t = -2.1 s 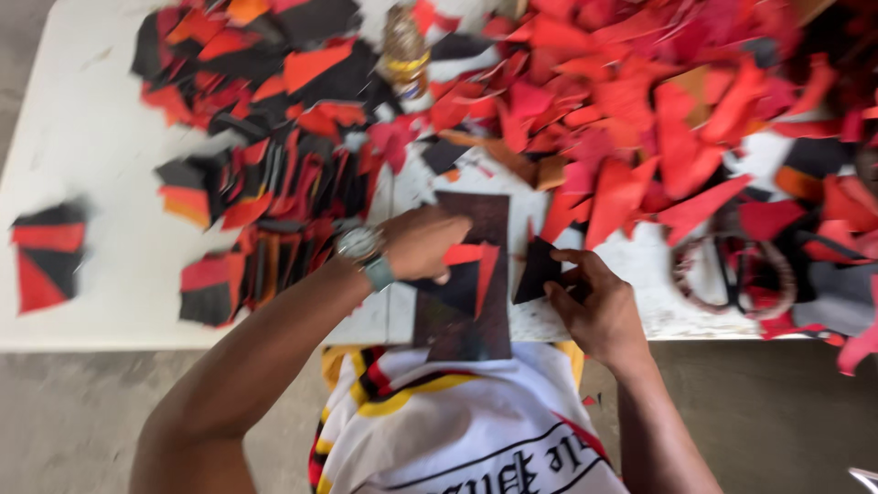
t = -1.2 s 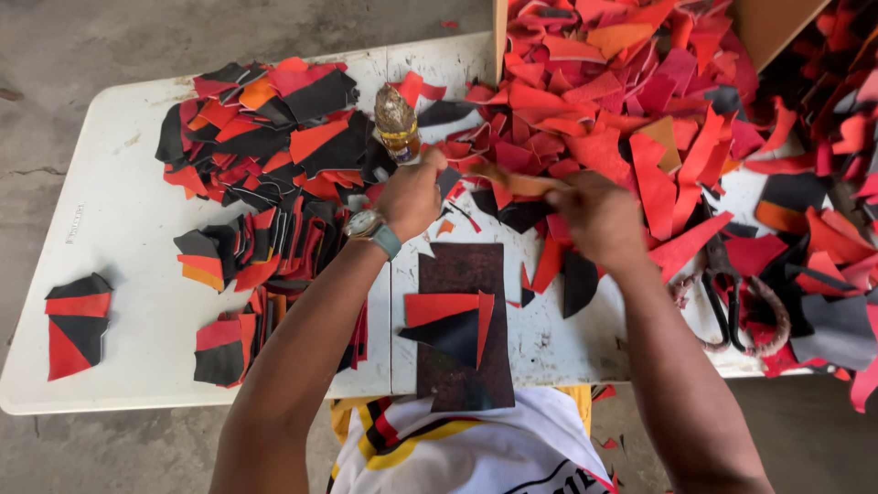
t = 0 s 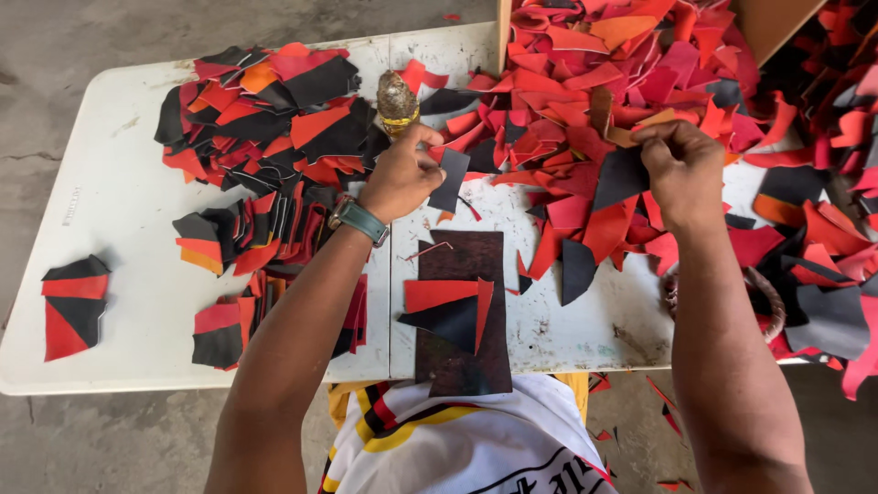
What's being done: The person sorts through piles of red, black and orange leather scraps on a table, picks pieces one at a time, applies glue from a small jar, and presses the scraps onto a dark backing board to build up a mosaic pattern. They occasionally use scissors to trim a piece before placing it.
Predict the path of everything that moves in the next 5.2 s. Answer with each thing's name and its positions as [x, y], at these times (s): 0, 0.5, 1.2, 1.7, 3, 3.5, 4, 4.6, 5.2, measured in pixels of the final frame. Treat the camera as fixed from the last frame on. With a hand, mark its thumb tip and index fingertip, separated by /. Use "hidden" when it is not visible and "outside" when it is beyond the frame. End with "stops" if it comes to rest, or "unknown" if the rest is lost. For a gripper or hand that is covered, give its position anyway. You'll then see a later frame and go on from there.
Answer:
small black rectangular leather scrap: [449, 180] [503, 306] [536, 259] [536, 259] [536, 259] hidden hidden hidden hidden
bunch of red and black leather scraps: hidden hidden hidden hidden [586, 108] [659, 12] hidden hidden hidden
black leather scrap: hidden hidden hidden hidden hidden [584, 46] [499, 106] [508, 203] hidden
tan and black leather scraps: hidden hidden hidden hidden hidden hidden [668, 129] [651, 121] [698, 107]
left hand: [441, 174]/[436, 142] [492, 281]/[489, 260] [483, 137]/[476, 124] [463, 94]/[462, 89] [545, 123]/[535, 95] [603, 74]/[581, 51] [515, 123]/[516, 97] [497, 223]/[521, 194] [596, 90]/[601, 65]
right hand: [647, 139]/[635, 139] [516, 289]/[518, 274] [631, 196]/[646, 176] [757, 145]/[773, 133] [608, 90]/[645, 78] [677, 59]/outside [754, 135]/[732, 114] [640, 137]/[654, 107] [732, 96]/[724, 74]

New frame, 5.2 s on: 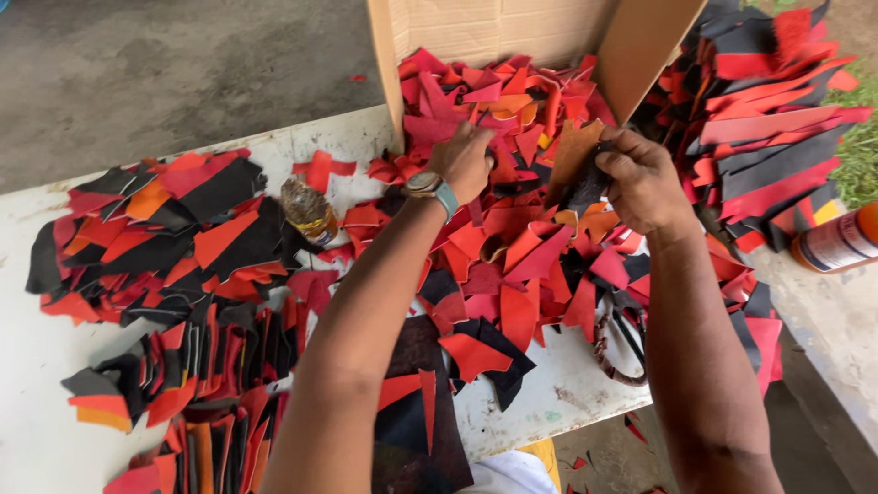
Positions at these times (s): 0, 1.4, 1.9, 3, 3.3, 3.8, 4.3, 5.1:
black leather scrap: hidden [466, 220] [460, 249] [469, 264] hidden hidden hidden hidden
long dark grey leather scrap: hidden hidden hidden [562, 166] [541, 209] [472, 289] [446, 306] [489, 353]
left hand: [491, 156]/[491, 134] [469, 220]/[471, 201] [470, 251]/[464, 238] [475, 265]/[472, 248] [427, 239]/[422, 219] [388, 389]/[371, 359] [380, 370]/[365, 359] [420, 410]/[429, 395]
right hand: [603, 154]/[592, 135] [491, 247]/[487, 211] [536, 151]/[557, 124] [572, 161]/[573, 152] [586, 233]/[573, 222] [491, 298]/[494, 289] [467, 322]/[464, 303] [493, 360]/[485, 346]

